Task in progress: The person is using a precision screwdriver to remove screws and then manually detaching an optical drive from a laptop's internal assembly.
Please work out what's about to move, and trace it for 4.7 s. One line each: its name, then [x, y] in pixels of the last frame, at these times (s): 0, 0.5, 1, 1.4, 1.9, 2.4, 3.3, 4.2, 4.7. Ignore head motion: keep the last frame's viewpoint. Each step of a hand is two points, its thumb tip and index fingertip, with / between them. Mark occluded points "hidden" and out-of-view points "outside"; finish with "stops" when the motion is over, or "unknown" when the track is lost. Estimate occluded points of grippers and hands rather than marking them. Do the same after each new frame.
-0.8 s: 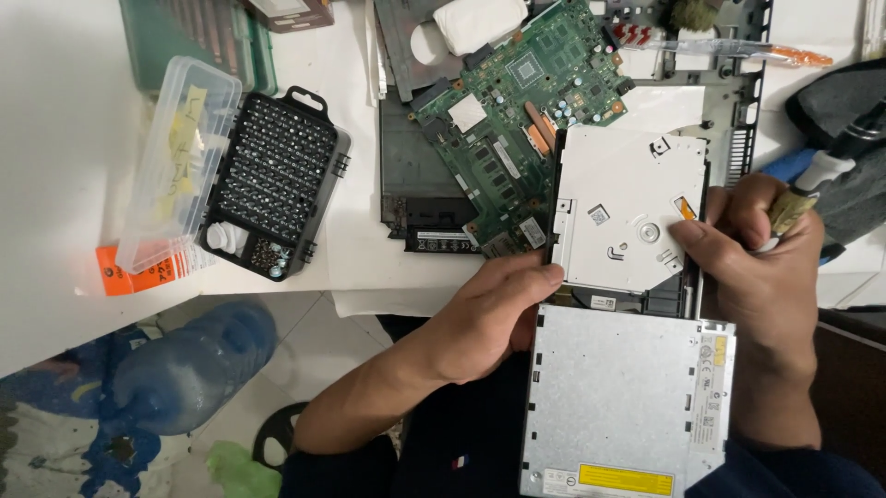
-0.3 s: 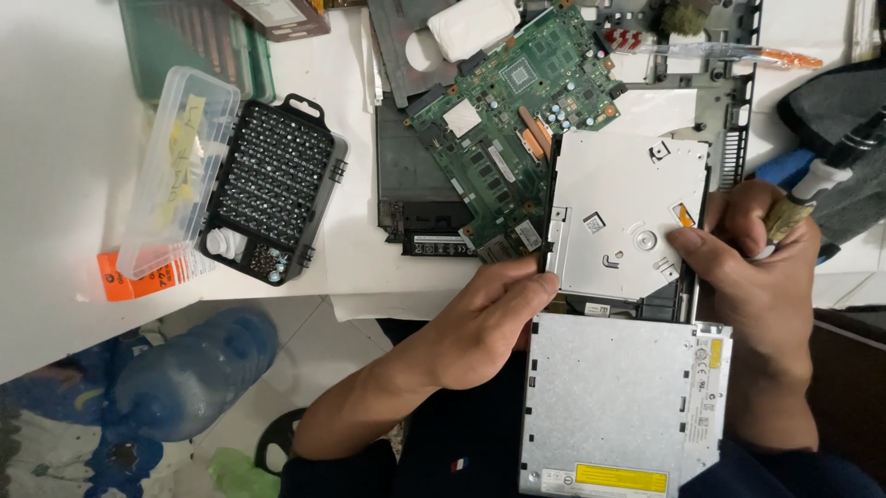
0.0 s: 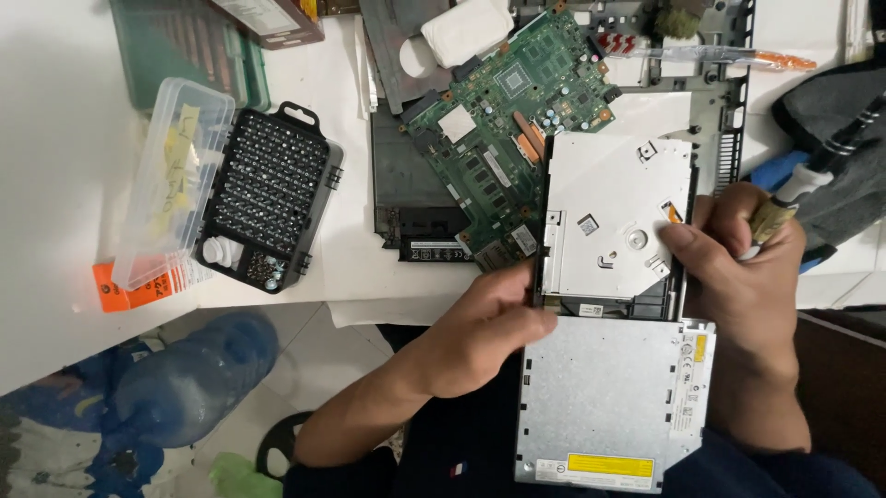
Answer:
silver laptop optical drive: [616, 310] [609, 310] [607, 311] [605, 310] [606, 307] [606, 307] [596, 309] [588, 302] [580, 299]
black and white precision screwdriver: [803, 184] [813, 182] [812, 175] [797, 172] [814, 174] [832, 176] [806, 176] [806, 181] [793, 194]
left hand: [553, 319]/[581, 311] [574, 295]/[529, 327] [581, 303]/[559, 329] [579, 306]/[555, 332] [582, 305]/[533, 322] [576, 291]/[583, 289] [592, 276]/[598, 264] [583, 272]/[587, 248] [567, 260]/[587, 227]
right hand: [669, 227]/[744, 249] [660, 234]/[739, 255] [659, 239]/[736, 257] [647, 252]/[730, 261] [649, 248]/[741, 260] [651, 251]/[745, 264] [638, 256]/[734, 264] [637, 245]/[726, 259] [630, 235]/[704, 261]

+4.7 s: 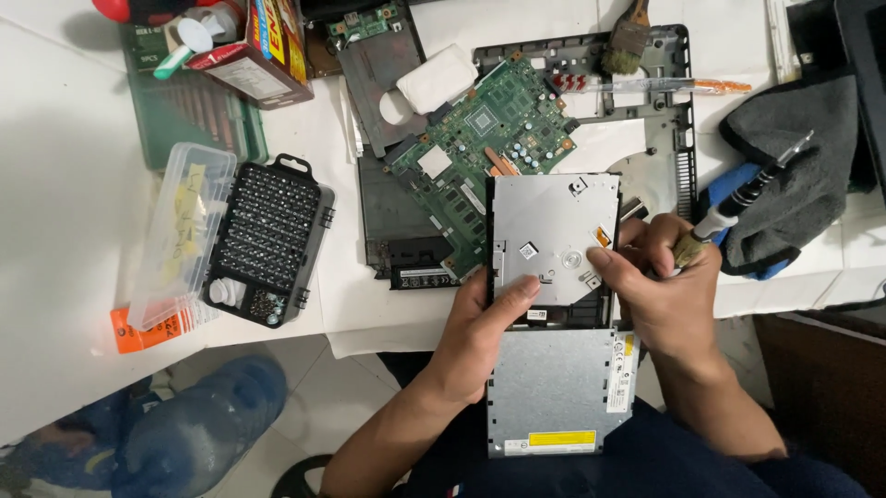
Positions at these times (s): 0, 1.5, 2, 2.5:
silver laptop optical drive: [555, 314] [547, 321] [545, 320] [537, 321]
black and white precision screwdriver: [734, 206] [707, 209] [701, 209] [671, 210]
left hand: [534, 279]/[552, 248] [541, 277]/[548, 273] stops
right hand: [598, 253]/[666, 272] [589, 259]/[650, 279] [589, 256]/[646, 275] [604, 256]/[643, 273]

